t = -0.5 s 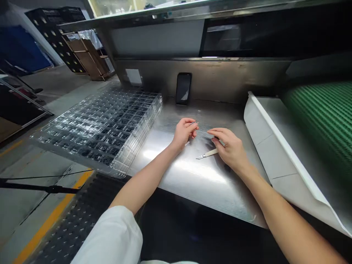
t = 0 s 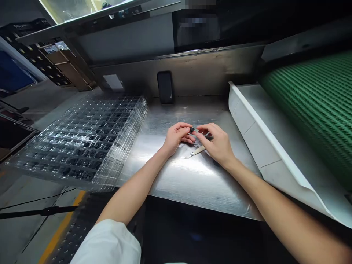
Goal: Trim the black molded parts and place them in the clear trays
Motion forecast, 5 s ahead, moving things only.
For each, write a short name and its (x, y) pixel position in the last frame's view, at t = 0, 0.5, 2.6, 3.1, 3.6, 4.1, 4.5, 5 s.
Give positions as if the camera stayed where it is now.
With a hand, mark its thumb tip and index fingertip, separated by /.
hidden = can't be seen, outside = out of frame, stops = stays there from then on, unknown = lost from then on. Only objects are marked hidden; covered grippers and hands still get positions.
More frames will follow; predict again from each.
cream-handled trimming knife: (196, 151) (196, 151) (196, 151) (196, 151) (194, 142) (200, 132) (203, 125) (195, 135)
small black molded part: (192, 130) (194, 132) hidden (181, 121) (180, 122) (179, 122) (188, 126) (191, 127)

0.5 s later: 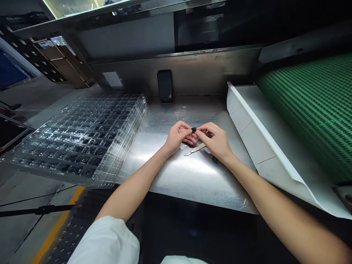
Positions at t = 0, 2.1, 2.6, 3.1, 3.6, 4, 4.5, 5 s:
cream-handled trimming knife: (196, 149) (196, 149) (196, 149) (193, 140) (199, 130) (203, 123) (195, 133) (196, 131)
small black molded part: (194, 130) hidden (181, 119) (180, 120) (180, 120) (188, 124) (191, 125) (192, 127)

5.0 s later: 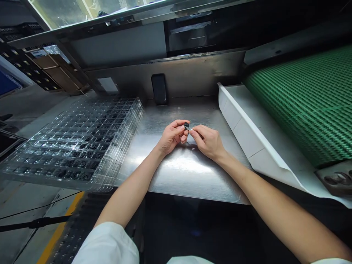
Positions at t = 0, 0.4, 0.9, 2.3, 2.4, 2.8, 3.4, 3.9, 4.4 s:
cream-handled trimming knife: (190, 131) (191, 130) (190, 129) (206, 119) (206, 118) (201, 123) (196, 132) (198, 130) (199, 130)
small black molded part: hidden hidden hidden (182, 132) (184, 132) (186, 130) (188, 130) (190, 130) (192, 130)
left hand: (187, 127)/(188, 123) (187, 127)/(188, 123) (187, 127)/(189, 124) (185, 133)/(183, 131) (186, 134)/(184, 133) (187, 131)/(186, 132) (190, 128)/(189, 127) (192, 129)/(191, 128) (192, 128)/(192, 127)
right hand: (191, 131)/(190, 136) (192, 130)/(191, 135) (192, 131)/(191, 135) (206, 119)/(201, 123) (206, 119)/(201, 123) (196, 124)/(196, 125) (190, 132)/(192, 136) stops

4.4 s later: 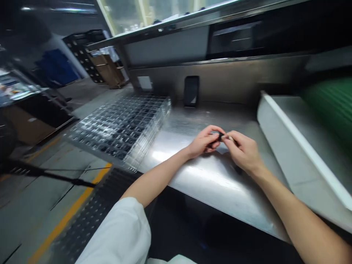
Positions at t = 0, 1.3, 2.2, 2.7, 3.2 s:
cream-handled trimming knife: (230, 138) (216, 137) stops
small black molded part: (221, 136) (213, 132) stops
left hand: (222, 134)/(221, 133) (215, 129)/(216, 130) stops

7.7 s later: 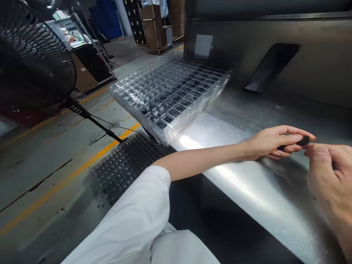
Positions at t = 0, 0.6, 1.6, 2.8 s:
cream-handled trimming knife: hidden (298, 144) (305, 145) hidden
small black molded part: (304, 141) (309, 136) (309, 138) hidden
left hand: (305, 138)/(313, 138) (325, 135)/(312, 132) (322, 136)/(313, 135) (330, 190)/(312, 180)
right hand: (311, 150)/(299, 149) (310, 147)/(293, 152) (318, 147)/(299, 153) outside

